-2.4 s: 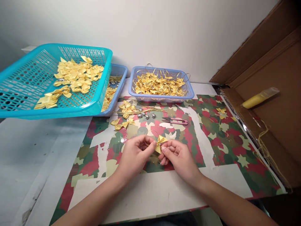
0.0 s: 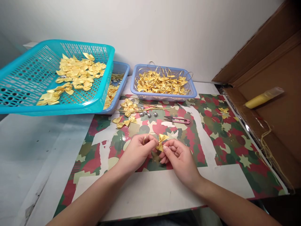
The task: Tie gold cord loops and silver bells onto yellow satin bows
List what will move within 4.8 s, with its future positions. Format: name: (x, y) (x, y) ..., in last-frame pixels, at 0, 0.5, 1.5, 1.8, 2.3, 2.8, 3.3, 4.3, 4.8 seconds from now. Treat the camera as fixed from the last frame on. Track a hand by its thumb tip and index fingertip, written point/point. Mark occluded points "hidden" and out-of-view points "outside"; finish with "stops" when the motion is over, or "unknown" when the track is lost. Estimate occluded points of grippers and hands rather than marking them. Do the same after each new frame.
left hand: (158, 143)/(157, 149) (159, 143)/(158, 150) (159, 143)/(158, 150) (161, 142)/(159, 149) (161, 144)/(158, 144) (166, 142)/(164, 147) (165, 144)/(161, 150) (158, 146)/(160, 151) (159, 147)/(160, 153)
right hand: (162, 144)/(162, 150) (162, 144)/(162, 150) (161, 145)/(162, 150) (162, 144)/(163, 150) (163, 143)/(163, 148) (164, 143)/(164, 148) (163, 144)/(163, 149) (170, 145)/(168, 145) (169, 145)/(164, 150)

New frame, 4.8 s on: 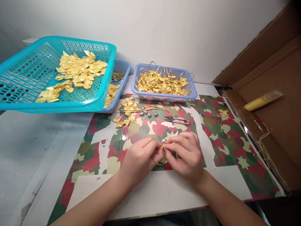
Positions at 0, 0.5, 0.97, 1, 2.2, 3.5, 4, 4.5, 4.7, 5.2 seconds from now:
yellow satin bow with gold cord and bell: (162, 146) (161, 146) (163, 145) (163, 145) (161, 150) (155, 147) (155, 148) (158, 146) stops
left hand: (159, 147)/(160, 153) (158, 146)/(159, 151) (156, 148)/(157, 153) (155, 148)/(156, 153) (152, 143)/(161, 140) (162, 145)/(163, 144) (162, 144)/(162, 147) (161, 144)/(158, 144) (160, 144)/(157, 143) (157, 145)/(150, 149)
right hand: (169, 145)/(164, 150) (167, 145)/(163, 149) (185, 141)/(184, 144) (184, 141)/(183, 144) (169, 148)/(168, 151) (165, 143)/(164, 149) (163, 145)/(160, 141) (163, 146)/(166, 151) (161, 148)/(163, 148) (163, 147)/(163, 149)

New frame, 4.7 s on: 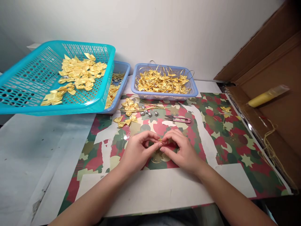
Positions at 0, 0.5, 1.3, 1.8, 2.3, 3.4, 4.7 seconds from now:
left hand: (161, 143)/(158, 142) (158, 144)/(151, 148) (159, 143)/(161, 145) (159, 143)/(160, 146) (157, 143)/(158, 146) (159, 141)/(159, 145) (158, 143)/(154, 143)
right hand: (162, 147)/(164, 146) (164, 146)/(164, 148) (167, 143)/(167, 148) stops

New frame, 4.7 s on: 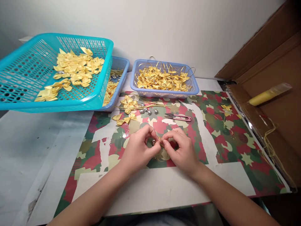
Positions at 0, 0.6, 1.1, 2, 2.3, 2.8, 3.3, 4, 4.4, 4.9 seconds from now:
left hand: (158, 141)/(154, 141) (158, 139)/(153, 136) (163, 140)/(163, 142) (160, 139)/(160, 145) (160, 138)/(160, 143) (160, 140)/(159, 145) (162, 139)/(153, 139) (163, 139)/(161, 141) (162, 137)/(159, 143) (161, 138)/(162, 142)

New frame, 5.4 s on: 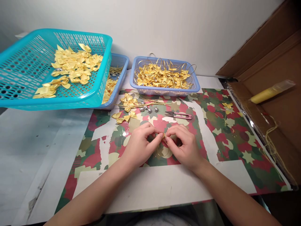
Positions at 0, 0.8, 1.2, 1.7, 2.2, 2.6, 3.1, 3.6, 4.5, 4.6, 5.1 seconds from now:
yellow satin bow with gold cord and bell: (164, 138) (165, 140) (164, 140) (156, 154) stops
pink thread snips: (179, 115) (179, 115) (179, 115) (177, 115) (172, 131) (167, 134) (167, 135) (169, 138) stops
left hand: (162, 134)/(163, 139) (164, 135)/(163, 143) (162, 133)/(162, 142) (159, 130)/(160, 134) (154, 124)/(155, 128) (156, 125)/(157, 130) (155, 125)/(157, 129) (159, 130)/(158, 137) (162, 131)/(159, 137) stops
right hand: (169, 136)/(169, 142) (169, 136)/(168, 142) (170, 137)/(169, 141) (176, 121)/(177, 115) (174, 132)/(173, 133) (167, 136)/(168, 137) (167, 137)/(169, 140) (167, 141)/(168, 142) stops

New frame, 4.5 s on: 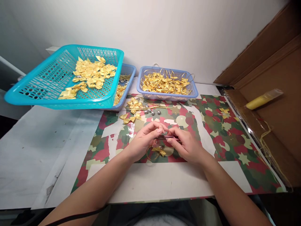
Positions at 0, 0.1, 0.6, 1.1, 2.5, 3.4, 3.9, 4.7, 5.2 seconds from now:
pink thread snips: (170, 137) (170, 137) (170, 137) (171, 134) (181, 123) stops
right hand: (167, 139)/(169, 141) (167, 139)/(169, 141) (167, 139)/(167, 141) (173, 136)/(174, 138) (161, 138)/(167, 143) outside (281, 135)/(282, 132) (278, 141)/(284, 138) (158, 145)/(159, 144)

